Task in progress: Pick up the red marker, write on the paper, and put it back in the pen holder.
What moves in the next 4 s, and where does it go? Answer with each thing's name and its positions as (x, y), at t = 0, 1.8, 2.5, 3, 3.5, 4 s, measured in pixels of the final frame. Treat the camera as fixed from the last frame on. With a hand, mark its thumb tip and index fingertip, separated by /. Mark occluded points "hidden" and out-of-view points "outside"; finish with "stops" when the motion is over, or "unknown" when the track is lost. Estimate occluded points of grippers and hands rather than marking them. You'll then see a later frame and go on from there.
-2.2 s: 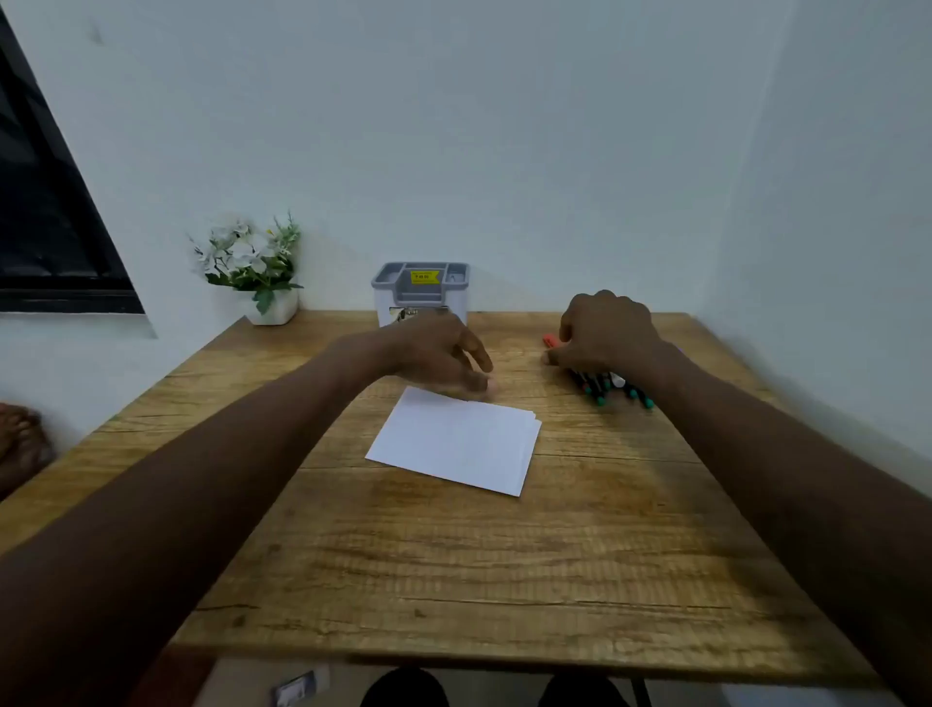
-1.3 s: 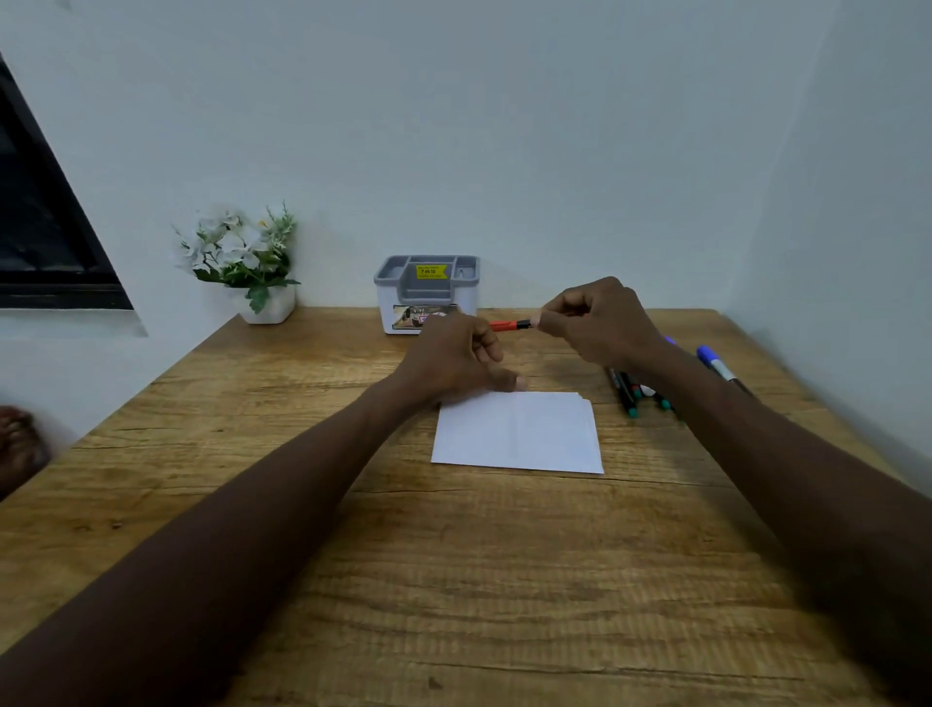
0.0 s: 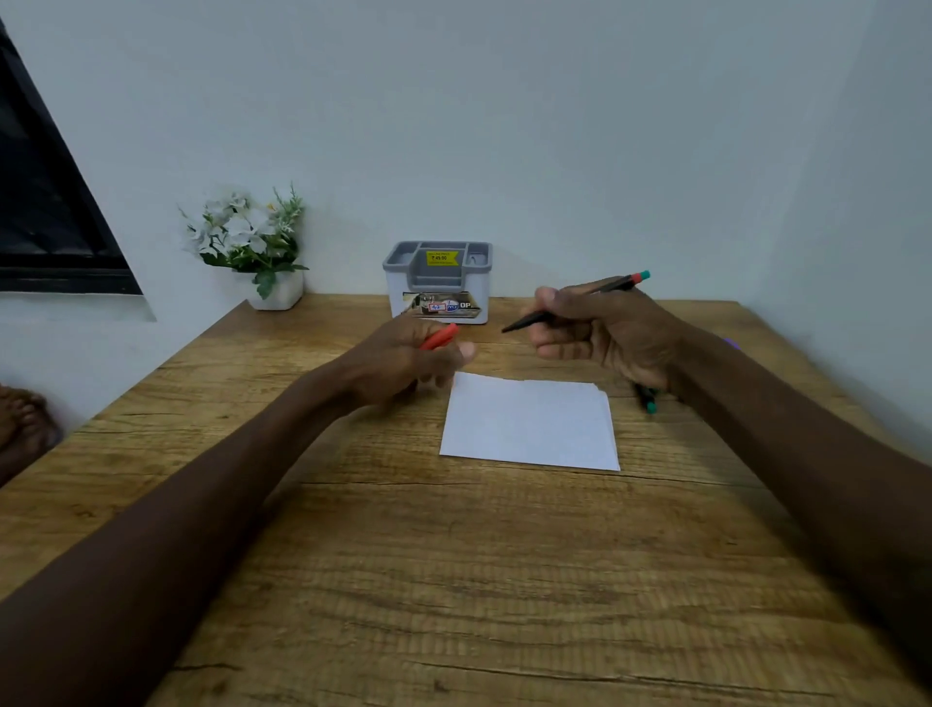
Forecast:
red marker: (577, 300) (503, 364) (504, 359) (506, 357) stops
red marker cap: (440, 337) (432, 354) stops
left hand: (472, 354)/(441, 373) (441, 432)/(444, 383) stops
right hand: (545, 302)/(528, 318) (467, 416)/(465, 426) (471, 407)/(470, 416) (472, 406)/(473, 413) (472, 405)/(477, 407) (471, 401)/(476, 405)

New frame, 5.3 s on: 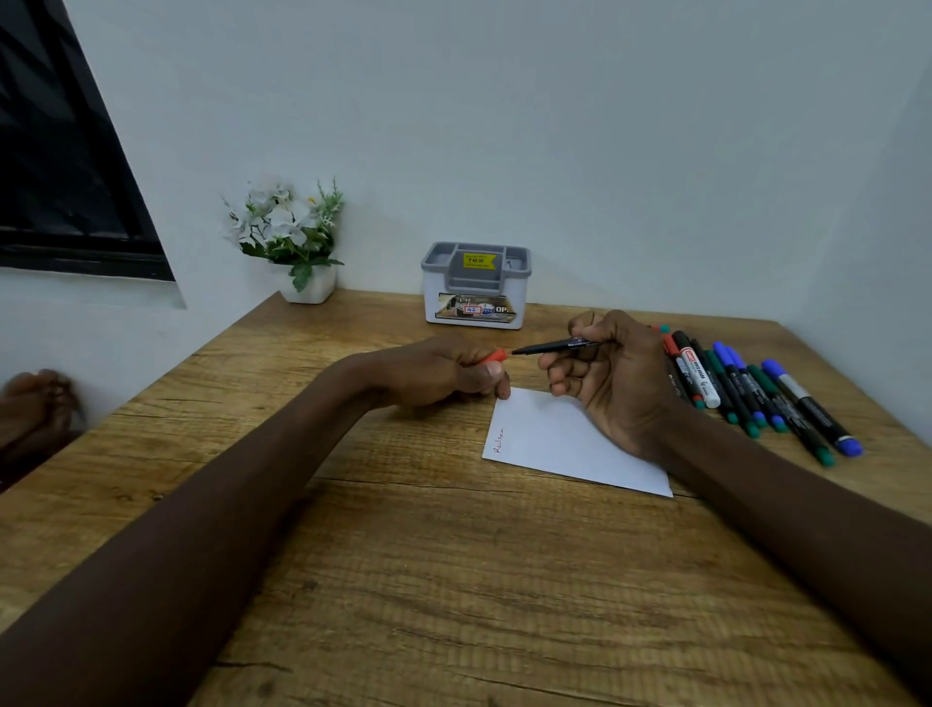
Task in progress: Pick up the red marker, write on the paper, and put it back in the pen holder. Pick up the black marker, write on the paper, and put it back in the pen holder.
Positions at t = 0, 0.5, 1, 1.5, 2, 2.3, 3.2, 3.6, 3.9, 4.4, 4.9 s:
red marker: (571, 344) (558, 352) (536, 362) (528, 354) (553, 286) (554, 235) (525, 244) stops
red marker cap: (495, 356) (495, 360) (484, 360) (493, 315) (570, 244) (581, 200) (537, 221) stops
black marker: (676, 379) (676, 379) (676, 379) (676, 379) (676, 379) (676, 379) (676, 379) (676, 379) (676, 379) (676, 379) (684, 400)
black marker cap: (656, 356) (656, 356) (656, 356) (656, 356) hidden hidden hidden hidden hidden hidden (669, 375)
left hand: (502, 368)/(508, 400) (500, 371)/(484, 389) (497, 374)/(480, 382) (500, 351)/(477, 312) (522, 395)/(535, 375) (509, 381)/(518, 363) (508, 379)/(517, 358) (507, 379)/(517, 359) (512, 377)/(523, 358) (527, 386)/(541, 369) (531, 396)/(539, 377)
right hand: (579, 333)/(573, 338) (534, 354)/(528, 352) (528, 362)/(520, 362) (526, 349)/(516, 365) (547, 286)/(566, 256) (548, 238)/(601, 177) (541, 236)/(543, 204) (538, 250)/(557, 213) (571, 274)/(576, 255) (638, 335)/(652, 333) (645, 363)/(692, 345)

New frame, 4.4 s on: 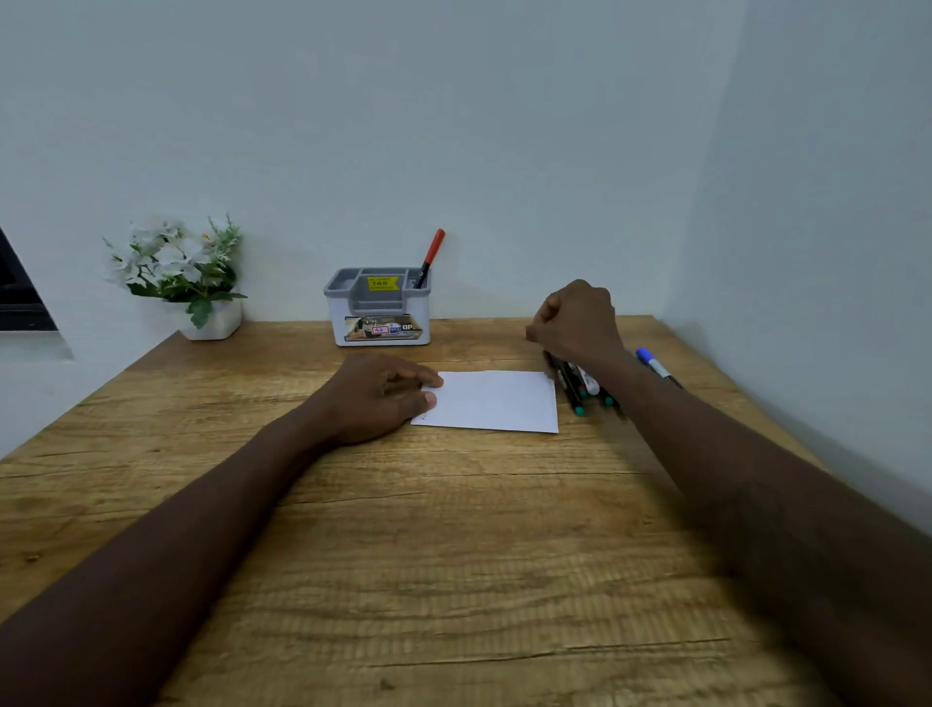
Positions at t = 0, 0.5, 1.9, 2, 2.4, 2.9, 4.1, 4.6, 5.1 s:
black marker: (565, 383) (568, 390) (427, 333) (425, 334) (437, 343) (489, 320) (450, 342) stops
black marker cap: hidden (557, 370) (375, 359) (374, 360) (395, 369) (385, 352) (374, 352) stops
left hand: (430, 394)/(442, 377) (432, 403)/(440, 385) (397, 365)/(404, 369) (397, 368)/(396, 382) (390, 376)/(378, 406) (416, 411)/(397, 381) stops
right hand: (530, 338)/(541, 335) (538, 362)/(574, 342) (395, 311)/(406, 364) (398, 317)/(405, 364) (406, 344)/(402, 383) (447, 347)/(440, 349) (426, 384)/(433, 389) stops

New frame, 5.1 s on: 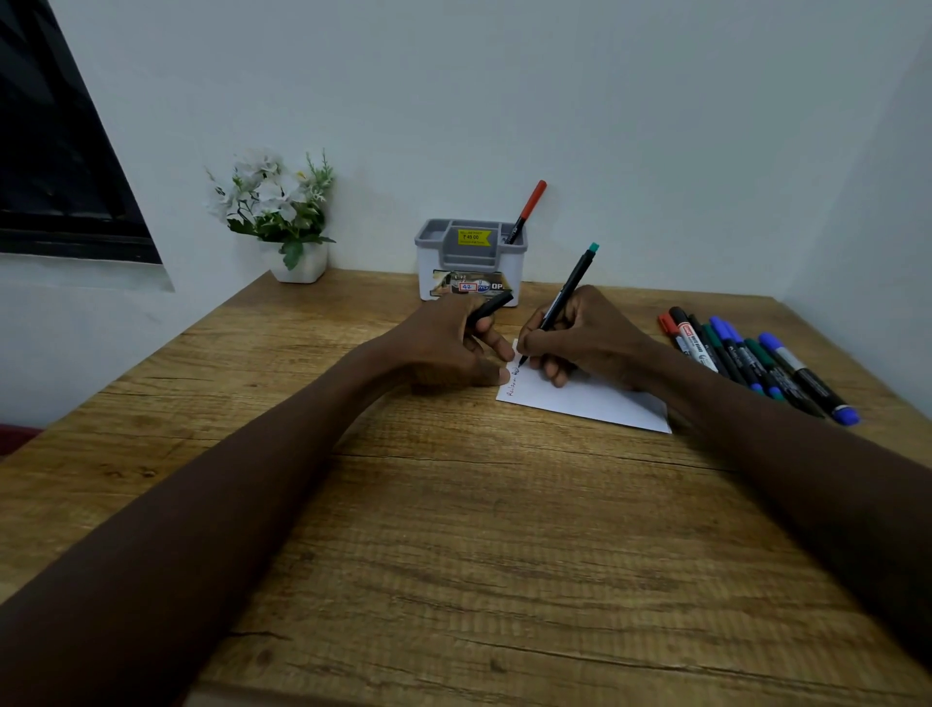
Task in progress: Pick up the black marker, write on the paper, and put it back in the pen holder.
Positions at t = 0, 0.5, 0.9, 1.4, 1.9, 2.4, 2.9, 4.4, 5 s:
black marker: (561, 302) (563, 298) (565, 295) (564, 296) (577, 285) (585, 276) (578, 282) (512, 299) (573, 185)
black marker cap: (489, 305) (490, 306) (490, 305) (490, 305) (489, 307) (489, 310) (478, 301) (485, 261) (610, 156)
left hand: (504, 378)/(489, 336) (503, 379)/(485, 338) (503, 379)/(485, 337) (504, 379)/(488, 335) (502, 298)/(494, 331) (498, 311)/(497, 333) (491, 304)/(489, 327) (481, 286)/(444, 251) (511, 366)/(519, 349)
right hand: (526, 345)/(530, 352) (527, 343)/(532, 352) (528, 341)/(532, 349) (527, 342)/(530, 349) (531, 299)/(539, 300) (537, 283)/(545, 285) (576, 273)/(545, 282) (510, 294)/(505, 306) (575, 181)/(604, 159)

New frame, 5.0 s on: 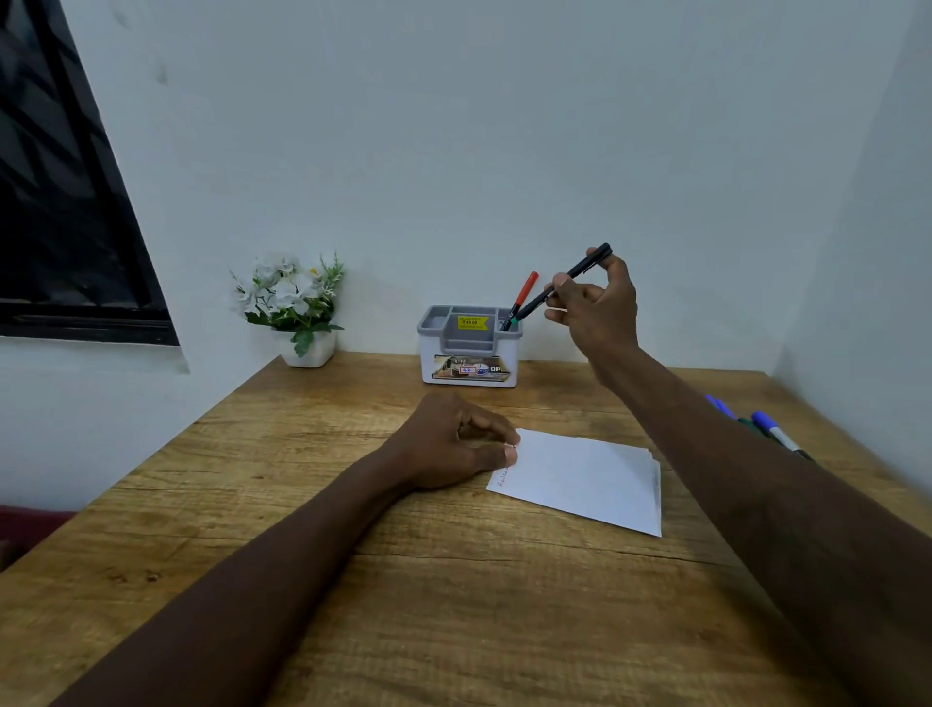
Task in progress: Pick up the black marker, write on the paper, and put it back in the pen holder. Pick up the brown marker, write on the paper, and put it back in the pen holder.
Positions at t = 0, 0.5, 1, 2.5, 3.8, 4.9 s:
black marker: (561, 283) (518, 294) (505, 319) stops
black marker cap: (593, 258) (524, 272) (504, 302) stops
reddish-brown marker: hidden hidden hidden (691, 453) (579, 377) (565, 393)
left hand: (510, 453)/(517, 435) (512, 452)/(518, 435) (512, 453)/(519, 434) (521, 452)/(526, 434) (513, 410)/(516, 378) (488, 416)/(495, 422)
right hand: (563, 277)/(589, 256) (509, 299)/(518, 305) (513, 309)/(518, 305) (646, 415)/(683, 396) (558, 365)/(586, 383) (564, 379)/(541, 358)

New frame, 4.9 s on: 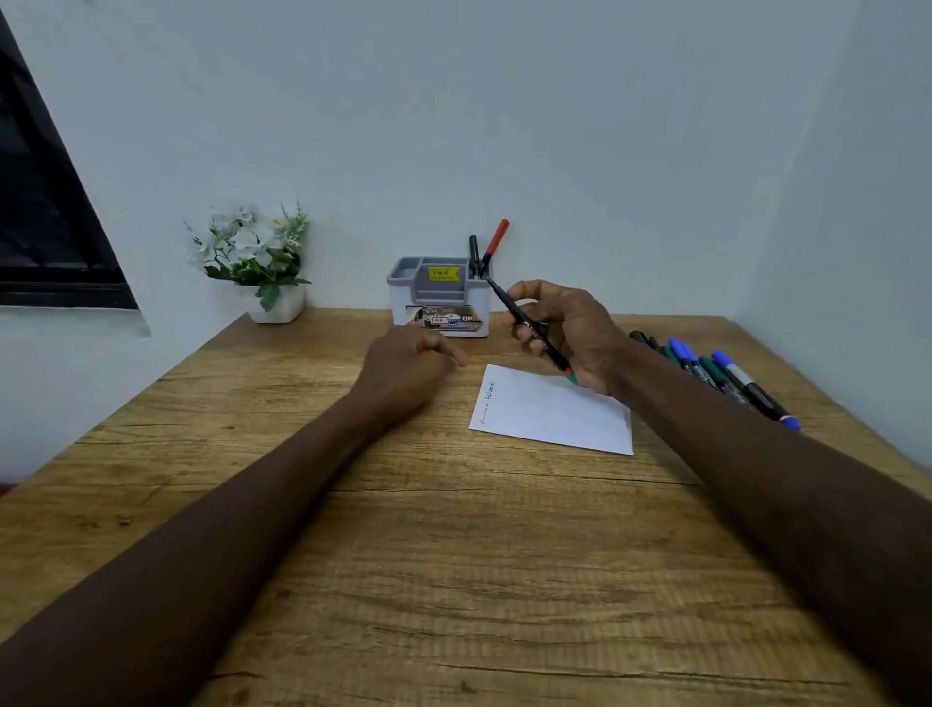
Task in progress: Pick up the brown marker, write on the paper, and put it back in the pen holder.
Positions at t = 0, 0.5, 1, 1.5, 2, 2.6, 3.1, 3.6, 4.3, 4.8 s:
reddish-brown marker: (532, 331) (559, 304) (547, 326) (537, 330) (538, 328) (538, 326) (541, 324) (542, 323) (544, 320) (553, 315)
left hand: (459, 361)/(466, 366) (492, 376)/(488, 372) (495, 392)/(498, 382) (497, 392)/(494, 384) (496, 392)/(494, 383) (495, 392)/(492, 383) (495, 392)/(491, 384) (497, 391)/(494, 384) (496, 388)/(493, 384) (456, 341)/(465, 337)
right hand: (532, 322)/(510, 301) (520, 303)/(513, 311) (513, 357)/(516, 366) (506, 362)/(510, 371) (507, 362)/(511, 371) (507, 361)/(512, 368) (510, 359)/(515, 367) (511, 358)/(516, 367) (512, 353)/(514, 357) (511, 328)/(518, 331)

